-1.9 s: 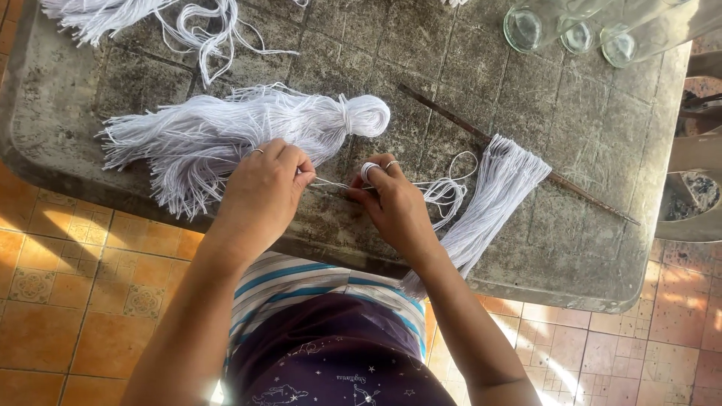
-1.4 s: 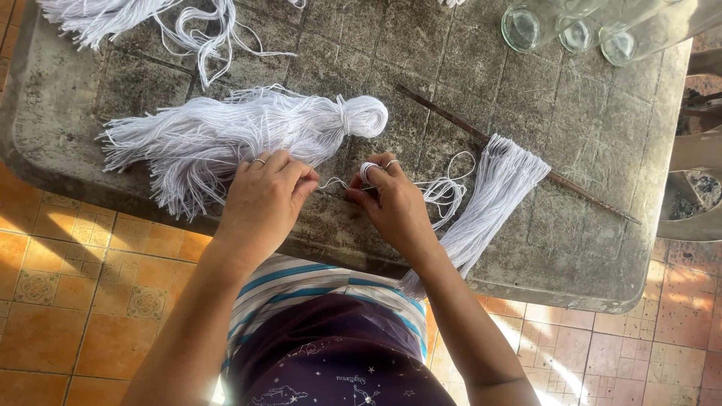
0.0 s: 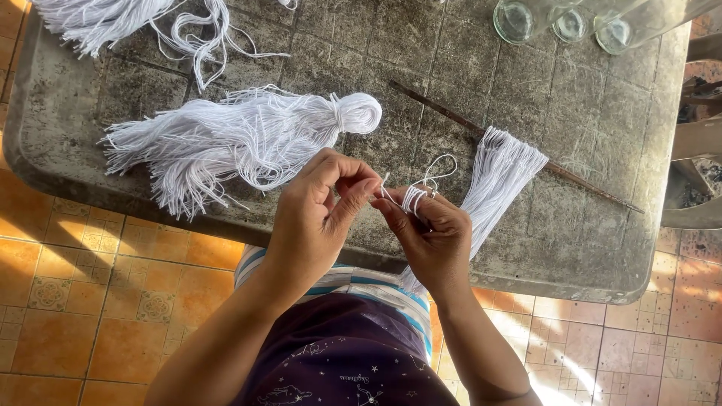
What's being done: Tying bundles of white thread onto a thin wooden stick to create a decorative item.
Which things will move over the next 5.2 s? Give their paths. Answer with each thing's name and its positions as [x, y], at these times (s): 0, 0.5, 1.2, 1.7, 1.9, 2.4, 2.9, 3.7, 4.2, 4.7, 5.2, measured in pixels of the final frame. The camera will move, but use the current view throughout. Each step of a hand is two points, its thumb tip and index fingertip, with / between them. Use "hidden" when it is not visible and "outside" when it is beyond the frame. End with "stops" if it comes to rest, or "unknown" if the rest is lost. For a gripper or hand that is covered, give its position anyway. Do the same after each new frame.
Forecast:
small bunch of white threads: [412, 200] [410, 198] [431, 189] [438, 173] [492, 168] [484, 167] [419, 178] [452, 190] [440, 181] [436, 181] [433, 179]
left hand: [374, 182]/[374, 189] [356, 171]/[366, 143] [394, 192]/[397, 187] [389, 215]/[408, 192] [317, 182]/[335, 192] [283, 162]/[278, 165] [361, 218]/[367, 228] [411, 213]/[414, 193] [404, 187]/[406, 184] [410, 197]/[417, 188] [408, 189]/[411, 189]
right hand: [379, 208]/[379, 194] [378, 204]/[375, 194] [404, 200]/[404, 191] [439, 168]/[435, 169] [533, 141]/[517, 138] [507, 147]/[506, 144] [394, 200]/[398, 183] [430, 211]/[433, 206] [419, 192]/[420, 194] [426, 187]/[421, 187] [424, 179]/[415, 194]

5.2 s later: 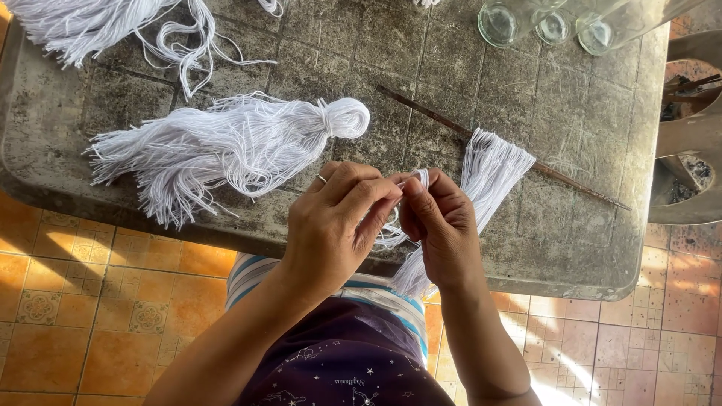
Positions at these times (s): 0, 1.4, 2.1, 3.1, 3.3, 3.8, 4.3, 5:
small bunch of white threads: [420, 180] [398, 185] [380, 181] [368, 107] [364, 107] [493, 173] [479, 213] [458, 188]
left hand: [395, 191]/[397, 191] [348, 171]/[335, 163] [369, 192]/[360, 177] [328, 130]/[330, 126] [327, 127]/[328, 124] [326, 125]/[326, 120] [393, 195]/[435, 157] [346, 200]/[359, 193]
right hand: [411, 181]/[404, 196] [392, 184]/[376, 191] [377, 204]/[375, 203] [356, 127]/[352, 111] [355, 121]/[358, 117] [462, 190]/[468, 177] [448, 227]/[477, 240] [484, 186]/[480, 191]

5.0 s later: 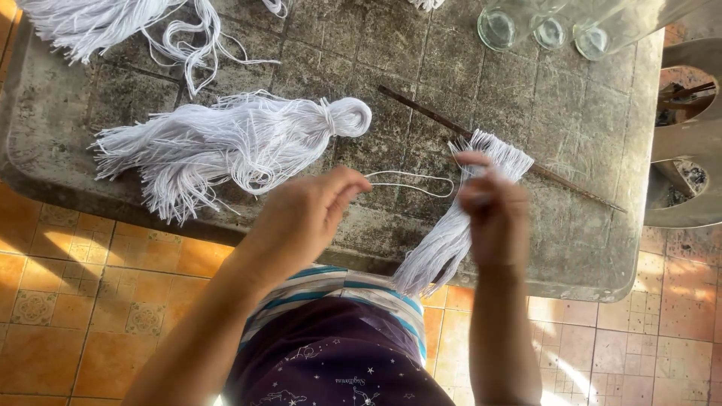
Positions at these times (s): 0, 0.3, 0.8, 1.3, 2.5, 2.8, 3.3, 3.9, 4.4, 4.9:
small bunch of white threads: [457, 183] [417, 185] [388, 207] [389, 197] [409, 201] [430, 199] [424, 200] [428, 198] [424, 195] [412, 205]
left hand: [348, 193]/[360, 187] [342, 169]/[343, 159] [373, 191]/[378, 186] [379, 206]/[375, 191] [395, 232]/[387, 216] [404, 225]/[397, 226] [396, 223]/[390, 221] [370, 204]/[374, 204] [385, 210]/[378, 199] [368, 204]/[368, 196]
right hand: [482, 182]/[479, 186] [377, 190]/[379, 197] [360, 217]/[381, 242] [360, 231]/[369, 207] [399, 202]/[395, 226] [444, 202]/[416, 191] [410, 208]/[391, 196] [423, 194]/[408, 199] [414, 194]/[404, 208] [387, 207]/[379, 202]

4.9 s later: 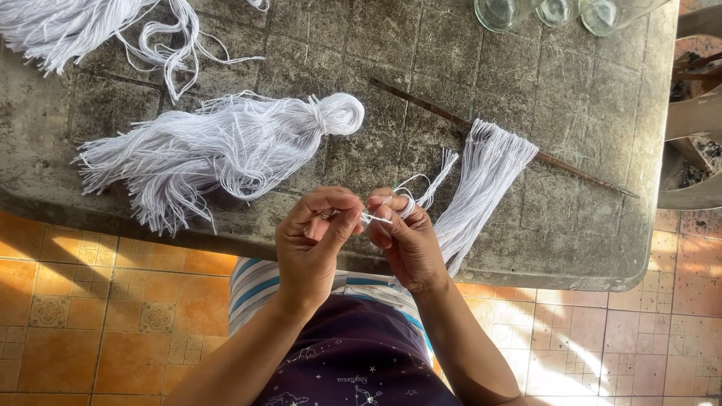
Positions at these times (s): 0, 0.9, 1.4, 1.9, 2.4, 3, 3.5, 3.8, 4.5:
small bunch of white threads: [406, 206] [406, 208] [405, 211] [484, 178] [480, 186] [412, 167] [434, 185] [438, 167] [431, 196]
left hand: [358, 210]/[358, 202] [371, 214]/[367, 196] [353, 198]/[372, 177] [296, 189]/[310, 202] [332, 163]/[330, 166] [368, 221]/[381, 219] [377, 213]/[378, 203] [404, 271]/[402, 264] [391, 227]/[385, 215]
right hand: [381, 208]/[373, 202] [376, 213]/[375, 212] [367, 217]/[368, 217] [540, 157]/[532, 159] [503, 170]/[522, 145] [346, 197]/[349, 191] [385, 211]/[392, 200] [407, 189]/[409, 183] [407, 211]/[400, 210]

